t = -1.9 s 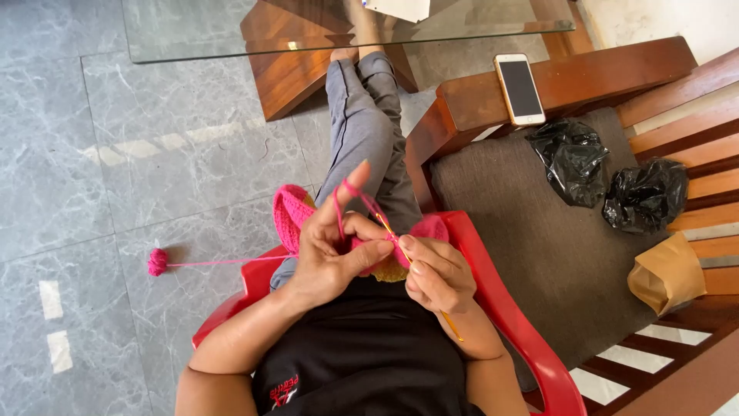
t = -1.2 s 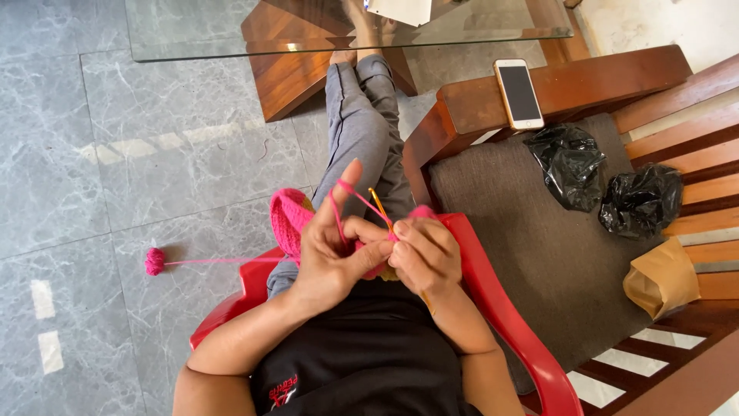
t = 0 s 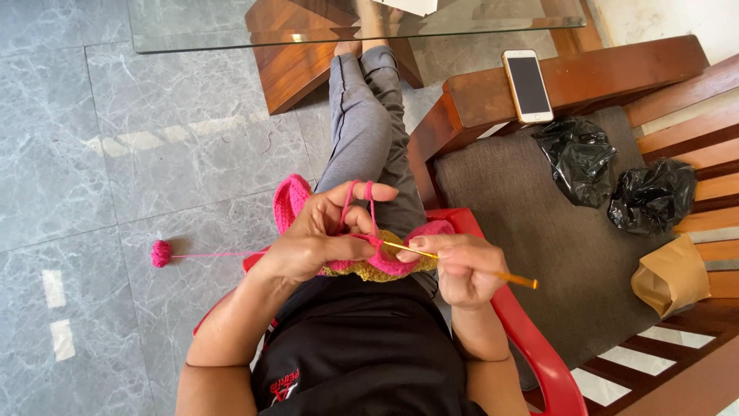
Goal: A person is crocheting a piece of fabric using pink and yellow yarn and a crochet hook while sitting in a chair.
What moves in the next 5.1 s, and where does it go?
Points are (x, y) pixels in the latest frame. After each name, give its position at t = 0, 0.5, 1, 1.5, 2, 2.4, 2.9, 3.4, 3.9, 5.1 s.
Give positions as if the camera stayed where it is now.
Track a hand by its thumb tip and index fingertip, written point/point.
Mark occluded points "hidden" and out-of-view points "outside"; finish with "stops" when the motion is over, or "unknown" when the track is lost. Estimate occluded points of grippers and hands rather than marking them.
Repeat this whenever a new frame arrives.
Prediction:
orange crochet hook: (457, 263) (441, 217) (430, 212) (450, 217) (418, 241) (436, 229) (451, 219) (434, 235) (400, 236) (465, 212)
pink and yellow crocheted piece: (367, 254) (373, 237) (371, 241) (370, 243) (365, 244) (369, 245) (370, 246) (376, 249) (365, 249) (368, 238)
small pink yarn ball: (161, 253) (161, 253) (161, 253) (161, 253) (161, 253) (161, 253) (161, 253) (172, 258) (175, 267) (175, 267)
left hand: (377, 252)/(391, 188) (392, 250)/(378, 160) (388, 231)/(382, 162) (374, 230)/(377, 176) (379, 232)/(377, 178) (382, 235)/(381, 205) (360, 203)/(345, 198) (389, 243)/(336, 145) (381, 235)/(349, 147) (336, 223)/(304, 241)
right hand: (450, 267)/(439, 259) (444, 213)/(430, 213) (435, 209)/(425, 206) (463, 212)/(450, 213) (410, 240)/(410, 236) (434, 224)/(419, 218) (463, 211)/(444, 220) (440, 235)/(433, 233) (398, 237)/(396, 234) (483, 207)/(465, 210)

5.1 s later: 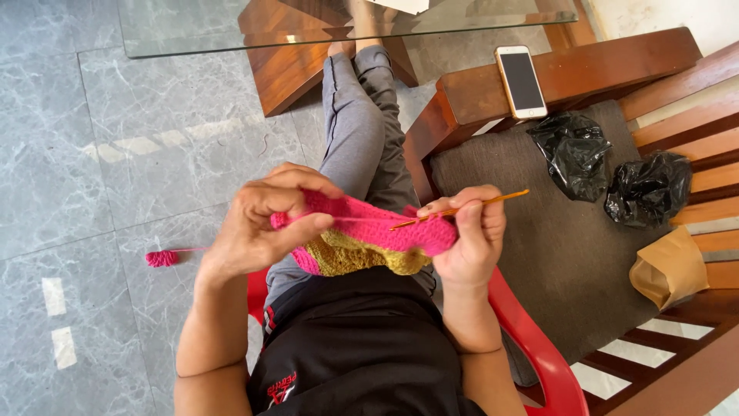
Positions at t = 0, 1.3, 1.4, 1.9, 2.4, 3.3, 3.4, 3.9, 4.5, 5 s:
orange crochet hook: (460, 209) (392, 242) (403, 245) (440, 269) (434, 274) (451, 269) (451, 258) (432, 217) (423, 214) (405, 216)
pink and yellow crocheted piece: (364, 237) (359, 254) (360, 253) (360, 254) (362, 255) (366, 257) (366, 257) (367, 244) (366, 246) (355, 248)
left hand: (331, 223)/(300, 241) (373, 245)/(315, 145) (373, 243)/(320, 140) (365, 237)/(354, 143) (366, 233)/(336, 148) (367, 254)/(367, 165) (362, 256)/(366, 171) (381, 245)/(372, 164) (371, 235)/(364, 162) (379, 234)/(367, 162)
right hand: (477, 204)/(460, 207) (391, 252)/(390, 243) (406, 248)/(403, 241) (443, 271)/(433, 262) (433, 274)/(428, 263) (451, 278)/(438, 266) (454, 258)/(441, 256) (442, 214)/(425, 212) (440, 211)/(424, 206) (397, 215)/(394, 210)

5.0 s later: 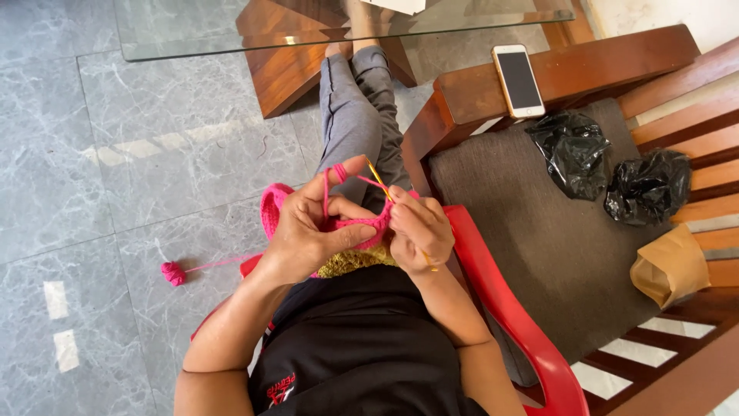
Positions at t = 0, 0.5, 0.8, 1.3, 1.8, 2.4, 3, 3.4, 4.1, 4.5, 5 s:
orange crochet hook: (402, 216) (427, 206) (438, 222) (383, 237) (438, 247) (429, 227) (394, 246) (404, 230) (443, 248) (428, 239) (437, 231)
pink and yellow crocheted piece: (352, 248) (357, 246) (362, 247) (352, 246) (359, 246) (362, 249) (357, 240) (360, 246) stops
left hand: (376, 234)/(364, 162) (361, 232)/(360, 177) (362, 232)/(362, 182) (368, 227)/(354, 165) (360, 224)/(357, 209) (348, 196)/(339, 172) (384, 237)/(358, 172) (374, 229)/(358, 169) (365, 231)/(357, 184) (371, 243)/(365, 213) (346, 205)/(333, 225)
right hand: (394, 215)/(391, 210) (452, 200)/(432, 203) (455, 221)/(437, 223) (378, 239)/(376, 236) (442, 244)/(429, 241) (446, 222)/(426, 226) (386, 240)/(384, 242) (408, 244)/(398, 230) (453, 256)/(439, 243) (444, 239)/(405, 236) (455, 223)/(438, 227)

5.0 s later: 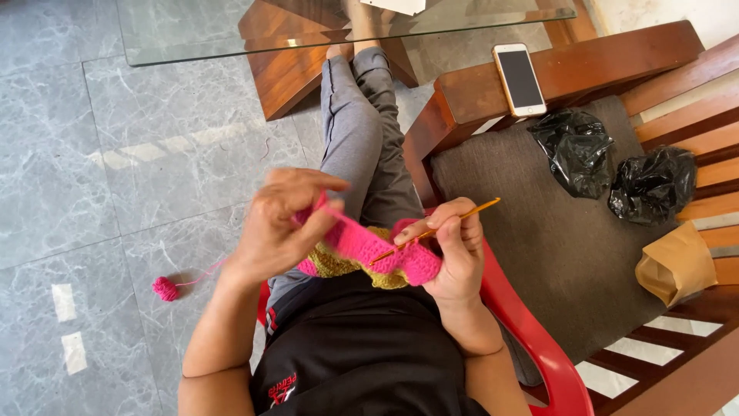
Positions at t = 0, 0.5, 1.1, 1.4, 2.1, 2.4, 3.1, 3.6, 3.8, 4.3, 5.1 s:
orange crochet hook: (436, 230) (394, 243) (427, 244) (445, 251) (435, 226) (418, 216) (365, 114) (407, 106) (428, 114) (473, 117) (457, 126)
pink and yellow crocheted piece: (364, 250) (352, 239) (358, 245) (355, 249) (360, 249) (358, 236) (340, 226) (352, 199) (366, 202) (377, 204) (373, 204)
left hand: (345, 204)/(332, 224) (392, 240)/(357, 170) (367, 233)/(361, 173) (355, 235)/(360, 192) (373, 239)/(375, 206) (366, 211)/(370, 205) (320, 136)/(319, 143) (387, 115)/(378, 120) (413, 121)/(405, 126) (442, 129)/(430, 138) (353, 164)/(350, 139)
right hand: (454, 221)/(438, 226) (384, 242)/(386, 240) (437, 251)/(424, 238) (460, 260)/(440, 250) (446, 224)/(427, 222) (413, 220)/(401, 193) (431, 188)/(432, 188) (400, 193)/(403, 170) (402, 263)/(403, 252) (470, 120)/(464, 107) (440, 122)/(429, 122)

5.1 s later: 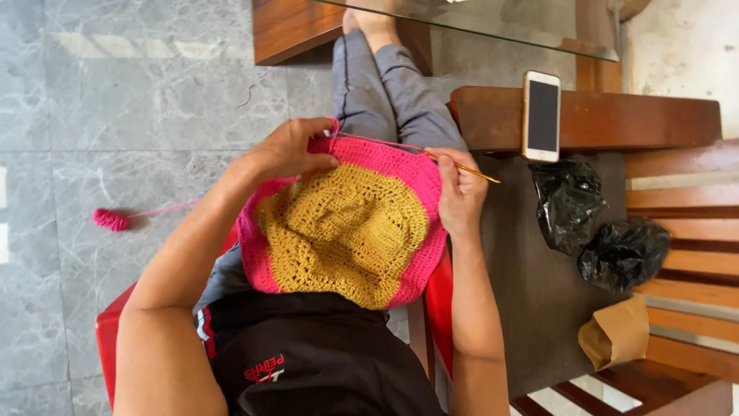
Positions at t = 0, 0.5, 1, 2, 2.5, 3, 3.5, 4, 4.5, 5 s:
orange crochet hook: (460, 165) (487, 144) (539, 148) (549, 182) (647, 186) (630, 226) (589, 222) (567, 249) (581, 234) (570, 228)
pink and yellow crocheted piece: (343, 222) (359, 186) (403, 162) (399, 195) (447, 216) (415, 234) (393, 260) (394, 270) (415, 251) (408, 249)
left hand: (334, 168)/(338, 137) (343, 92)/(344, 41) (387, 94)/(359, 28) (387, 133)/(371, 139) (442, 109)/(418, 138) (308, 163)/(298, 179) (294, 145)/(275, 112) (444, 184)/(466, 93) (231, 143)/(235, 121) (276, 88)/(263, 87)
right hand: (444, 154)/(431, 150) (478, 139)/(473, 118) (528, 133)/(530, 111) (526, 163)/(514, 147) (639, 164)/(627, 148) (617, 204)/(590, 181) (559, 213)/(530, 188) (539, 242)/(515, 220) (554, 229)/(532, 204) (543, 220)/(526, 201)

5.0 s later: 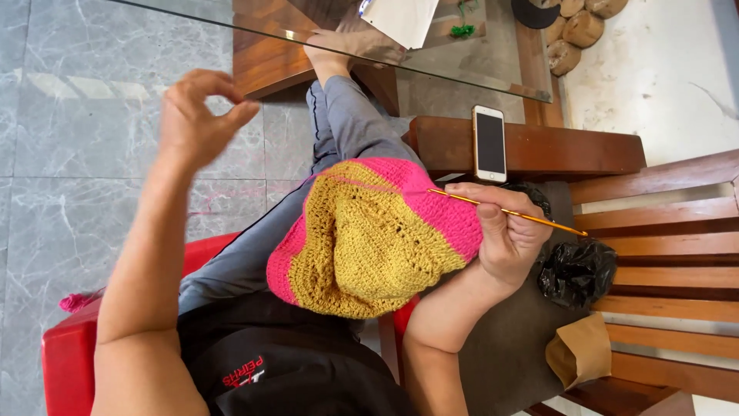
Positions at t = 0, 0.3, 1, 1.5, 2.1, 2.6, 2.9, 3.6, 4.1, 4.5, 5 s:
orange crochet hook: (507, 211) (505, 219) (509, 228) (496, 223) (498, 223) (507, 217) (499, 219) (479, 217) (453, 205) (465, 191) (465, 233)
pink and yellow crocheted piece: (372, 238) (372, 250) (384, 252) (380, 255) (376, 247) (376, 253) (376, 253) (374, 251) (360, 253) stops
left hand: (255, 105)/(242, 103) (419, 205)/(423, 183) (355, 218)/(378, 218) (354, 169)/(358, 209) (405, 183)/(402, 102) (363, 149)/(382, 183) (384, 186)/(378, 95) (418, 216)/(406, 126) (406, 220)/(409, 136) (393, 230)/(411, 169) (392, 207)/(401, 159)
right hand: (485, 205)/(471, 192) (482, 213)/(464, 204) (501, 226)/(479, 225) (493, 223)/(468, 217) (481, 218)/(463, 205) (497, 215)/(478, 204) (485, 215)/(467, 206) (452, 206)/(440, 197) (436, 198)/(422, 185) (474, 187)/(452, 191) (434, 217)/(419, 205)

